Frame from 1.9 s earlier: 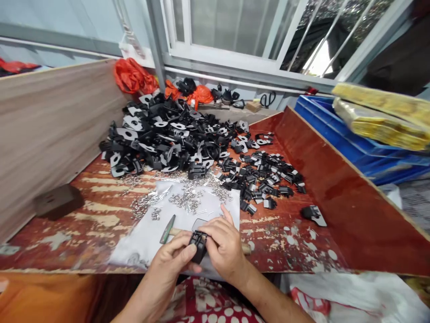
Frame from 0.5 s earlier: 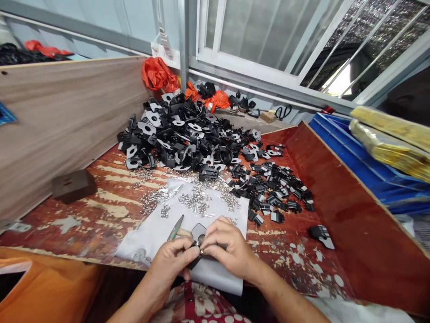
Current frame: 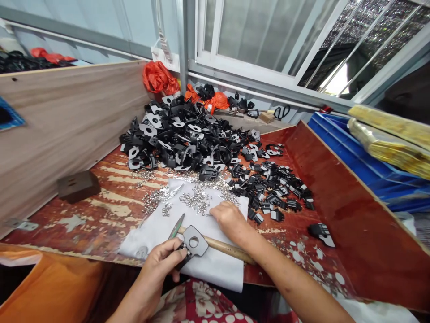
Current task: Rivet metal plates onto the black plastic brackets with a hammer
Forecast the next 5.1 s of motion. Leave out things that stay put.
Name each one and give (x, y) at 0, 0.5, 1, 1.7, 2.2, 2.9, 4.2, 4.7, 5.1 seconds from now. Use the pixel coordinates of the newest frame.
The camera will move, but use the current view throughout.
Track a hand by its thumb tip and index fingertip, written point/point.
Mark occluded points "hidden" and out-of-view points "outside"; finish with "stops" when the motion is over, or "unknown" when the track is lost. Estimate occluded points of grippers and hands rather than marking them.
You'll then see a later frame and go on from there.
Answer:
wooden-handled hammer: (215, 244) (215, 244) (215, 244) (215, 244) (215, 244) (198, 246) (166, 248) stops
black bracket with holed plate: (192, 244) (178, 239) (178, 239) (178, 236) (164, 266) (156, 271) hidden hidden hidden
black bracket with holed plate: (209, 172) (209, 172) (209, 172) (209, 172) (209, 172) (209, 172) (206, 173) (191, 231) (182, 245)
left hand: (188, 248)/(180, 262) (169, 241)/(173, 247) (176, 233)/(179, 243) (172, 239)/(174, 241) (160, 271)/(162, 276) (151, 256)/(161, 265) unknown
right hand: (218, 214)/(216, 218) (220, 204)/(216, 208) (188, 243)/(175, 248) (170, 262)/(159, 266) (161, 287)/(151, 300) (208, 257)/(198, 241) (214, 178)/(208, 167) (203, 243)/(195, 246) (266, 223)/(256, 209)

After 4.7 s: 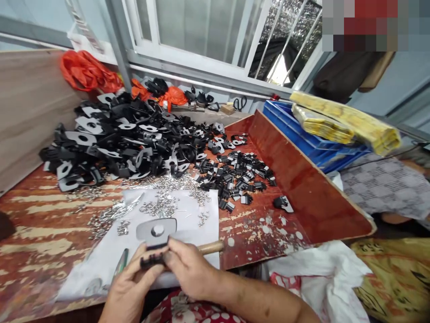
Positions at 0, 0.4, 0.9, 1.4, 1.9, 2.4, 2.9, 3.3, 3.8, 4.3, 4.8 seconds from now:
black bracket with holed plate: (156, 240) (149, 259) (181, 247) (167, 254) (149, 249) (161, 243) (157, 249) (148, 251) (142, 250) (141, 249) (120, 282)
small black plastic clip: hidden (229, 207) (198, 232) (166, 256) (145, 256) (149, 259) (153, 261) (137, 262) (128, 270) (117, 282) (106, 294)
left hand: (161, 260)/(158, 249) (141, 258)/(141, 250) (174, 257)/(175, 261) (163, 258)/(171, 265) (141, 261)/(147, 265) (164, 252)/(164, 268) (157, 258)/(152, 275) (140, 258)/(135, 274) (130, 251)/(138, 260) (129, 257)/(133, 264) (117, 297)/(101, 284)
right hand: (166, 249)/(159, 256) (236, 209)/(226, 198) (206, 231)/(195, 230) (173, 252)/(157, 254) (179, 200)/(175, 201) (167, 259)/(151, 252) (175, 245)/(165, 243) (185, 210)/(181, 216) (150, 255)/(132, 266) (125, 282)/(125, 282) (130, 288)/(122, 293)

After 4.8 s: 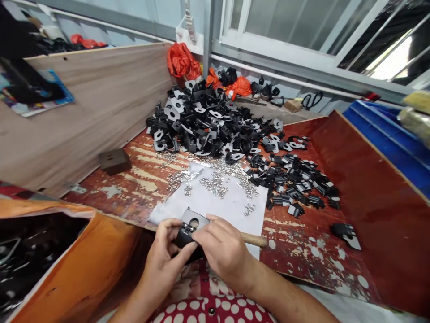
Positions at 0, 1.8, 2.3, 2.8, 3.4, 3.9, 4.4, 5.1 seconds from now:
black bracket with holed plate: (234, 157) (236, 156) (213, 224) (212, 225) (210, 227) (221, 215) (219, 220) (204, 212)
small black plastic clip: hidden hidden hidden hidden (269, 174) (228, 214) (218, 222) (202, 218)
right hand: (201, 240)/(195, 240) (245, 167)/(236, 163) (223, 222)/(216, 218) (262, 167)/(262, 170) (271, 178)/(265, 174) (228, 215)/(220, 211) (225, 220)/(215, 217) (233, 183)/(230, 185)

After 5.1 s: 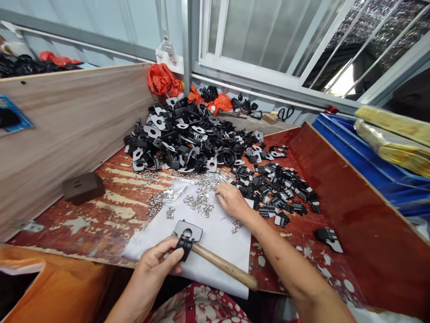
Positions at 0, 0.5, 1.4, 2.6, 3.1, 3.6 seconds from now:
black bracket with holed plate: (186, 238) (200, 245) (188, 246) (184, 247) (178, 256) hidden
small black plastic clip: (184, 244) hidden hidden (180, 256) (172, 260) hidden
left hand: (185, 247)/(187, 251) (208, 265)/(196, 277) (191, 260)/(182, 277) (177, 242)/(181, 247) (171, 263)/(175, 252) unknown
right hand: (219, 198)/(215, 200) (212, 264)/(211, 265) (202, 254)/(198, 260) (188, 248)/(182, 255) (184, 266)/(181, 267) (217, 258)/(210, 250)

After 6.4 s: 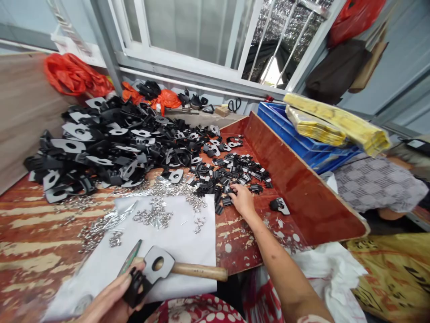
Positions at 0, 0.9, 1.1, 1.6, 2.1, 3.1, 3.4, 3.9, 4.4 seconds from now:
black bracket with holed plate: hidden (148, 274) (162, 260) (158, 263) (160, 264) (141, 272) (143, 273) (147, 265) (154, 255)
small black plastic clip: (232, 191) (172, 233) (160, 247) (152, 266) (152, 272) (114, 291) (116, 291) (106, 294) (119, 282)
thin metal pin: hidden hidden hidden hidden hidden hidden hidden (172, 224) (153, 244)
right hand: (233, 192)/(232, 188) (181, 235)/(174, 238) (165, 243)/(155, 247) (159, 271)/(144, 268) (207, 206)/(206, 210) (176, 214)/(163, 212) (182, 215)/(179, 218) (178, 220)/(170, 223) (153, 246)/(156, 244)

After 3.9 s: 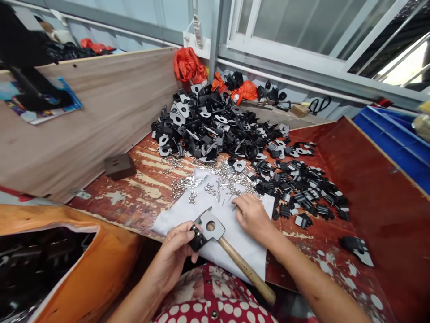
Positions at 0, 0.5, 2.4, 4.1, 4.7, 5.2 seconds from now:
wooden-handled hammer: (234, 255) (234, 255) (226, 248) (251, 252) stops
black bracket with holed plate: (206, 230) (213, 226) (185, 253) hidden hidden hidden
black bracket with holed plate: (239, 165) (239, 165) (239, 165) (208, 229) (222, 240) (221, 237)
small black plastic clip: hidden hidden hidden (303, 211) (247, 236) (231, 243)
thin metal pin: (234, 207) (230, 219) hidden hidden hidden hidden
left hand: (197, 230)/(202, 235) (207, 222)/(208, 233) (180, 240)/(186, 253) (217, 235)/(211, 225) (235, 250)/(230, 248) (232, 248)/(232, 252)
right hand: (240, 207)/(233, 206) (232, 221)/(232, 220) (238, 260)/(224, 240) (304, 223)/(292, 210) (254, 239)/(248, 231) (237, 238)/(225, 234)

